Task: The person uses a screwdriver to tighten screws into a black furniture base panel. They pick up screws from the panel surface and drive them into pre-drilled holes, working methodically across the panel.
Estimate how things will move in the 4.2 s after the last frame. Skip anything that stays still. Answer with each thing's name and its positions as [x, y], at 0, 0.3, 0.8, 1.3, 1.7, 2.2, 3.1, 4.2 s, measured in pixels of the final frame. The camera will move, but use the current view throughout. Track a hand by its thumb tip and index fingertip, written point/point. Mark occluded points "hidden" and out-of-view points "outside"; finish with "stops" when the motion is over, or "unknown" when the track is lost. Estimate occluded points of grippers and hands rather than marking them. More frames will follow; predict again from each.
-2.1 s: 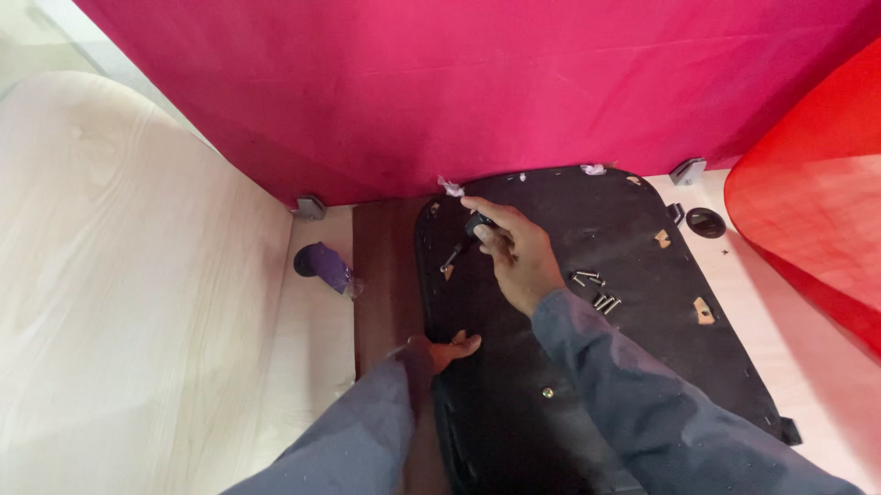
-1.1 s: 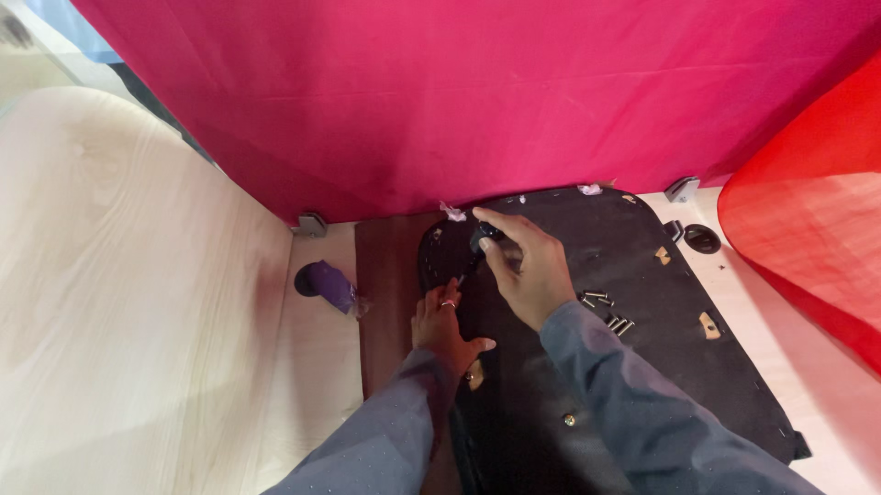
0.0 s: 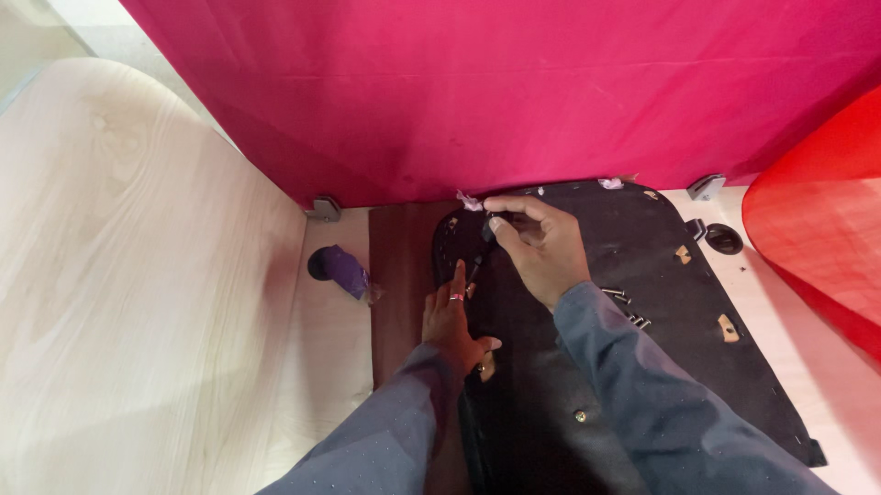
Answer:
left hand: [498, 344]/[456, 258] [498, 344]/[458, 262] [496, 344]/[460, 270] [499, 344]/[461, 271] stops
right hand: [492, 223]/[487, 206] [488, 222]/[488, 201] [484, 224]/[472, 195] [493, 219]/[484, 191] [488, 218]/[479, 194] [490, 215]/[493, 196] stops

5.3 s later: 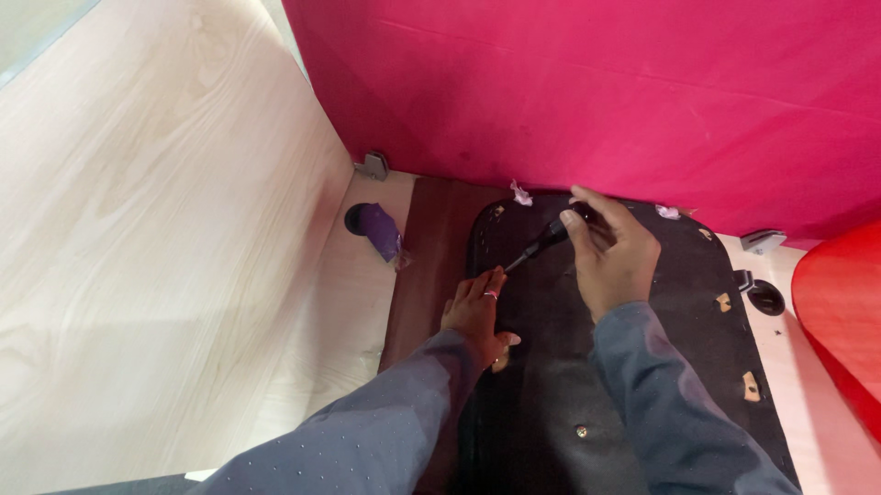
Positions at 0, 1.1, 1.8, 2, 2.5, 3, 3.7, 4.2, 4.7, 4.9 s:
black-handled screwdriver: [551, 237] [532, 235] [532, 236] [530, 239] [532, 238] [529, 236] [532, 233] [531, 240] [531, 240] [529, 233]
left hand: [515, 340]/[500, 266] [516, 342]/[498, 266] [516, 341]/[499, 267] [516, 342]/[499, 267] [515, 341]/[495, 265] [515, 341]/[496, 266] [518, 343]/[487, 250] stops
right hand: [568, 215]/[576, 189] [545, 214]/[548, 186] [547, 217]/[544, 186] [539, 219]/[542, 200] [545, 210]/[546, 193] [539, 215]/[544, 197] [548, 210]/[545, 185] [529, 209]/[555, 201] [533, 205]/[532, 186] [524, 230]/[526, 194]

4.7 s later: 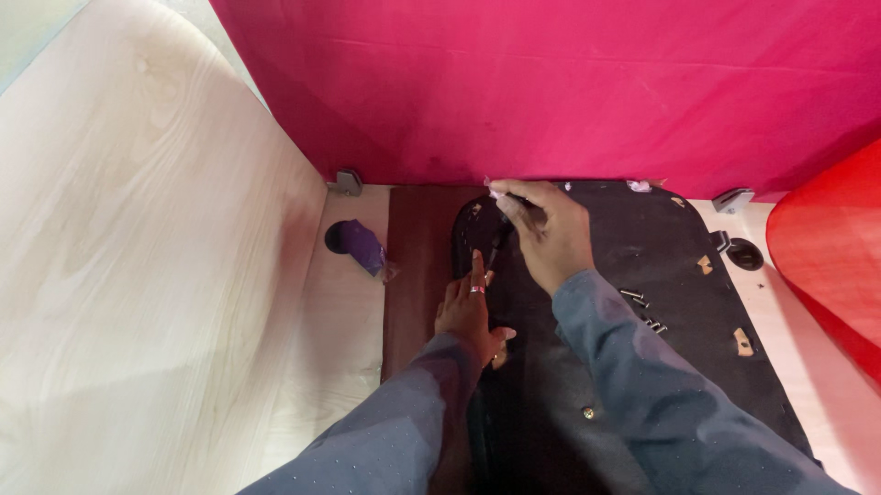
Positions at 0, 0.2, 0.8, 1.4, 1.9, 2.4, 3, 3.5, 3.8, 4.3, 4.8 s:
black-handled screwdriver: [502, 231] [499, 225] [524, 233] [585, 236] [622, 250] [696, 337] [698, 342] [669, 324] [643, 306] [591, 254] [569, 213]
silver screw: hidden hidden hidden hidden hidden hidden [633, 288] [571, 253] [536, 232] [478, 199] [474, 188]
left hand: [513, 334]/[472, 250] [512, 335]/[473, 250] [513, 336]/[476, 253] [513, 336]/[494, 283] [536, 345]/[523, 304] [617, 299]/[617, 267] [625, 292]/[621, 279] [597, 279]/[604, 249] [560, 279]/[568, 271] [478, 206]/[472, 193] [477, 187]/[474, 178]
right hand: [499, 197]/[495, 178] [495, 222]/[490, 187] [505, 215]/[537, 200] [568, 229]/[590, 200] [609, 243]/[629, 216] [736, 294]/[762, 289] [746, 300]/[765, 300] [699, 279]/[717, 274] [667, 261]/[682, 255] [604, 213]/[625, 200] [581, 169]/[598, 151]

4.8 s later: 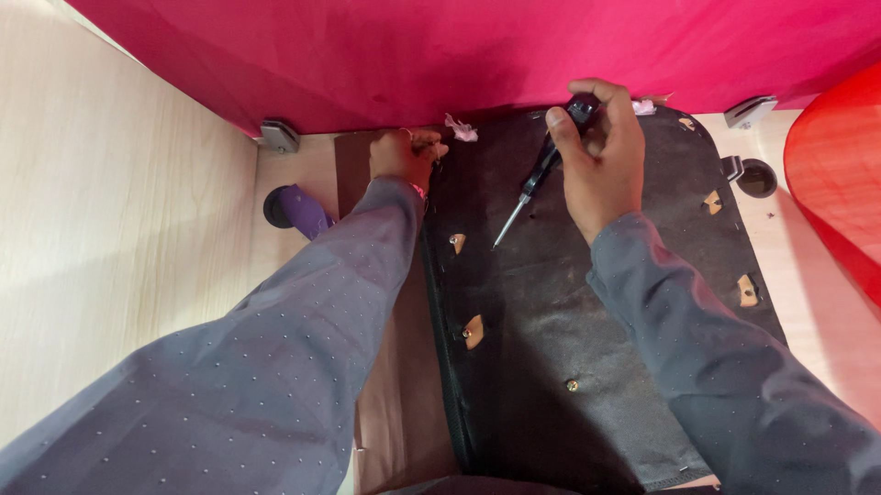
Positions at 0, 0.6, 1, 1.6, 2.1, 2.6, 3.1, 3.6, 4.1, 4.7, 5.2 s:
black-handled screwdriver: [542, 168] [510, 112] [496, 76] [473, 80] [468, 86] [470, 102] [468, 113] [416, 157] [408, 231] [424, 366] [524, 381]
black seat base panel: [597, 302] [597, 302] [597, 302] [597, 302] [597, 297] [609, 284] [597, 295] [569, 319] [573, 335] [610, 356] [663, 357]
silver screw: [436, 148] [439, 153] [439, 149] [440, 148] [442, 147] [449, 150] [435, 166] [382, 221] [365, 302] [431, 457] [486, 439]
left hand: [440, 147]/[436, 138] [441, 158]/[436, 150] [443, 155]/[433, 149] [446, 154]/[434, 149] [460, 169]/[423, 168] [446, 175]/[423, 179] [460, 201]/[421, 217] [410, 249]/[395, 249] [393, 308]/[376, 332] [471, 432]/[447, 433] [521, 423]/[483, 454]
right hand: [552, 115]/[570, 91] [517, 74]/[550, 33] [501, 59]/[527, 15] [475, 60]/[498, 12] [464, 66]/[486, 19] [463, 86]/[483, 45] [470, 97]/[493, 55] [414, 133]/[435, 89] [411, 213]/[431, 172] [409, 357]/[410, 299] [530, 381]/[534, 330]

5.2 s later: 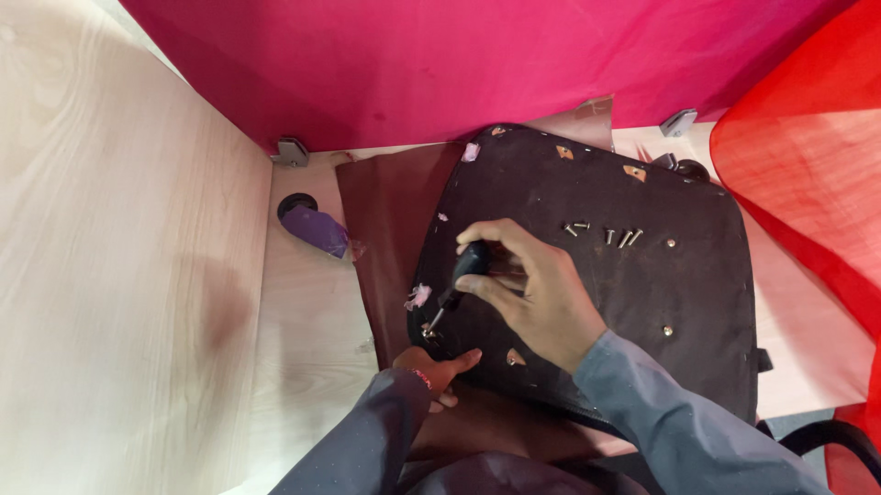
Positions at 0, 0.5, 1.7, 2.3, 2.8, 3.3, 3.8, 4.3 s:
black-handled screwdriver: [458, 285] [460, 290] [412, 284] [403, 291] [411, 287] [398, 285] stops
silver screw: [428, 331] [427, 327] [409, 323] stops
left hand: [477, 354]/[445, 387] [451, 329]/[430, 288] [429, 319]/[419, 311] [425, 321]/[416, 310] stops
right hand: [464, 285]/[466, 244] [478, 289]/[467, 242] [409, 268]/[405, 220] [398, 277]/[390, 231] [419, 274]/[407, 227] [408, 279]/[393, 234] stops

